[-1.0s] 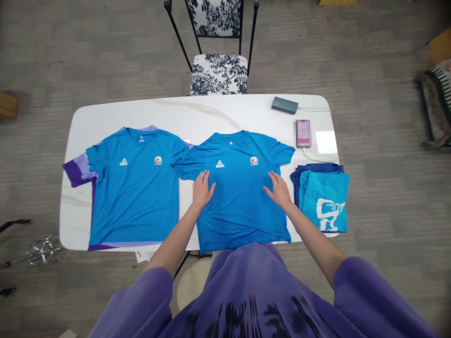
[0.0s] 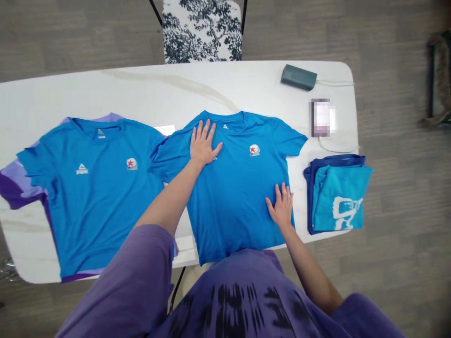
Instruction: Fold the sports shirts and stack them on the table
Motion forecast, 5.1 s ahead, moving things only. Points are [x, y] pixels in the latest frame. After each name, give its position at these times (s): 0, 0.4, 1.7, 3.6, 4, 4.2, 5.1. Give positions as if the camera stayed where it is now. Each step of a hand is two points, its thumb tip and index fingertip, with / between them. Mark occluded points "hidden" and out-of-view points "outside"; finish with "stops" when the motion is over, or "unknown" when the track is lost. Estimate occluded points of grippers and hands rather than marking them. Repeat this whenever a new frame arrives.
blue sports shirt: [238, 183] [240, 189] [231, 197] [255, 191] [267, 195] [281, 203] [243, 193]
right hand: [268, 199]/[277, 183] [272, 205]/[280, 190] [187, 277]/[191, 273] [221, 253]/[225, 248] [305, 244]/[308, 239] [310, 244]/[310, 242] [268, 268]/[266, 263]

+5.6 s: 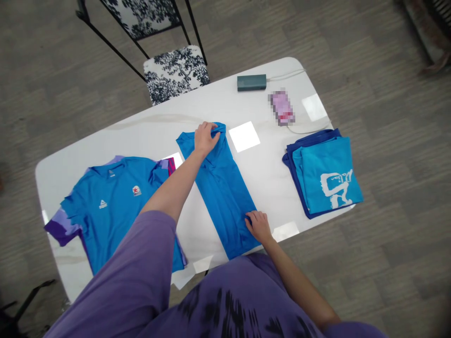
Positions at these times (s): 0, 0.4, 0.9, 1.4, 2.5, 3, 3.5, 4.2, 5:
blue sports shirt: [221, 192] [220, 188] [221, 188] [221, 186] [226, 194] [225, 200] [228, 223] [223, 181] [237, 208]
left hand: [218, 135]/[218, 129] [222, 121]/[221, 123] [224, 117]/[221, 120] [229, 152]/[225, 137] [252, 295]/[244, 280] [243, 323]/[230, 329] outside/[194, 326] [193, 171]/[185, 173] [208, 296]/[204, 267]
right hand: [247, 221]/[246, 217] [247, 219]/[246, 214] [247, 220]/[245, 214] [246, 220]/[246, 214] [254, 248]/[252, 230] [271, 274]/[272, 273] [279, 322]/[276, 305] [227, 157]/[235, 151] [297, 261]/[300, 245]

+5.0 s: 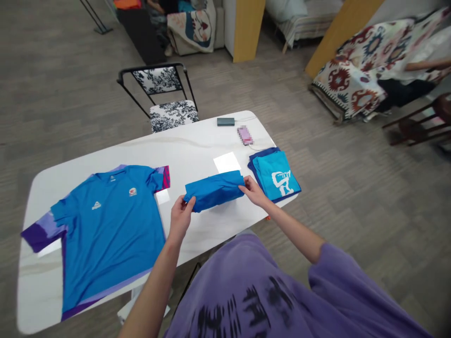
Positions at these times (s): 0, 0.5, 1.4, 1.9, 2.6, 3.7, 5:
blue sports shirt: [215, 191] [288, 190] [277, 169] stops
blue sports shirt: [111, 233] [111, 233] [111, 233] [121, 227] [124, 225] [203, 195] [212, 185]
left hand: [196, 197]/[194, 197] [274, 170]/[269, 172] [218, 271]/[212, 281] [148, 258]/[145, 258] [134, 267]/[138, 268] [247, 212]/[245, 211] [186, 150]/[178, 143]
right hand: [239, 186]/[243, 185] [317, 163]/[316, 162] [273, 175]/[272, 165] [196, 202]/[198, 202] [146, 180]/[147, 178] [228, 147]/[228, 145] [209, 143]/[209, 134]

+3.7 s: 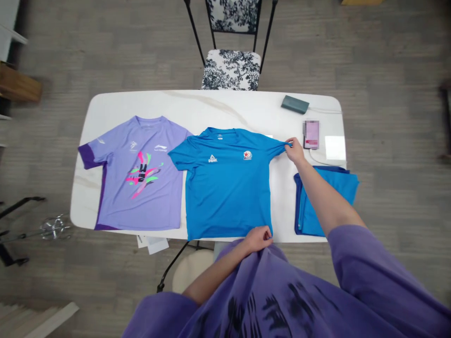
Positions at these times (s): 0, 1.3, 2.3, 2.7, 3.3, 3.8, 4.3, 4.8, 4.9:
blue sports shirt: [228, 183] [242, 166] [241, 177] [240, 176] [239, 176] [251, 178] stops
left hand: [274, 243]/[271, 240] [232, 130]/[227, 117] [188, 150]/[185, 150] [185, 144]/[181, 145] [212, 119]/[205, 115] [242, 146]/[241, 139] [235, 127]/[232, 126] [237, 124]/[235, 120] [246, 127]/[244, 121]
right hand: [286, 147]/[286, 143] [263, 132]/[269, 119] [213, 229]/[211, 228] [192, 223]/[192, 222] [209, 237]/[207, 229] [246, 235]/[244, 231] [226, 218]/[226, 216] [225, 222]/[225, 217] [239, 218]/[240, 213]

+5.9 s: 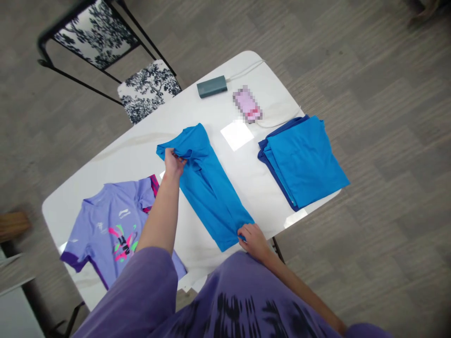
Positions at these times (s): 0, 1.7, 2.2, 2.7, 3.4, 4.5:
blue sports shirt: [208, 190] [209, 192] [207, 203] [203, 247] [209, 196] [235, 256]
left hand: [175, 143]/[180, 149] [194, 222]/[192, 217] unknown
right hand: [241, 238]/[238, 236] [248, 232]/[249, 230] [236, 274]/[239, 264] outside/[236, 328] [205, 178]/[213, 170] outside/[273, 313]

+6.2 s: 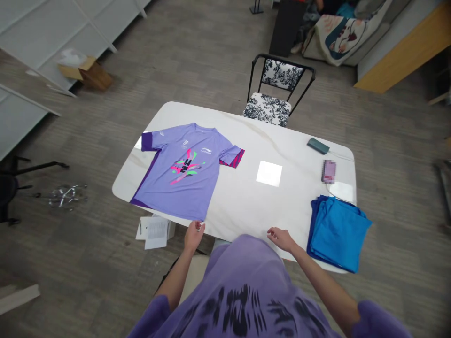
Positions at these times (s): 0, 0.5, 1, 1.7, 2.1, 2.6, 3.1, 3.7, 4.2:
lavender printed sports shirt: [183, 171] [185, 171] [186, 172] [191, 170] [234, 185] [267, 194] [260, 197] [260, 193] [263, 193]
left hand: [203, 225]/[201, 224] [195, 212]/[195, 214] [190, 212]/[190, 214] [207, 217]/[206, 222] [275, 239]/[274, 238] [264, 207]/[261, 195] [254, 179]/[251, 169] [257, 167]/[256, 157] [240, 211]/[240, 204]
right hand: [268, 236]/[266, 237] [230, 160]/[233, 159] [232, 148]/[234, 148] unknown

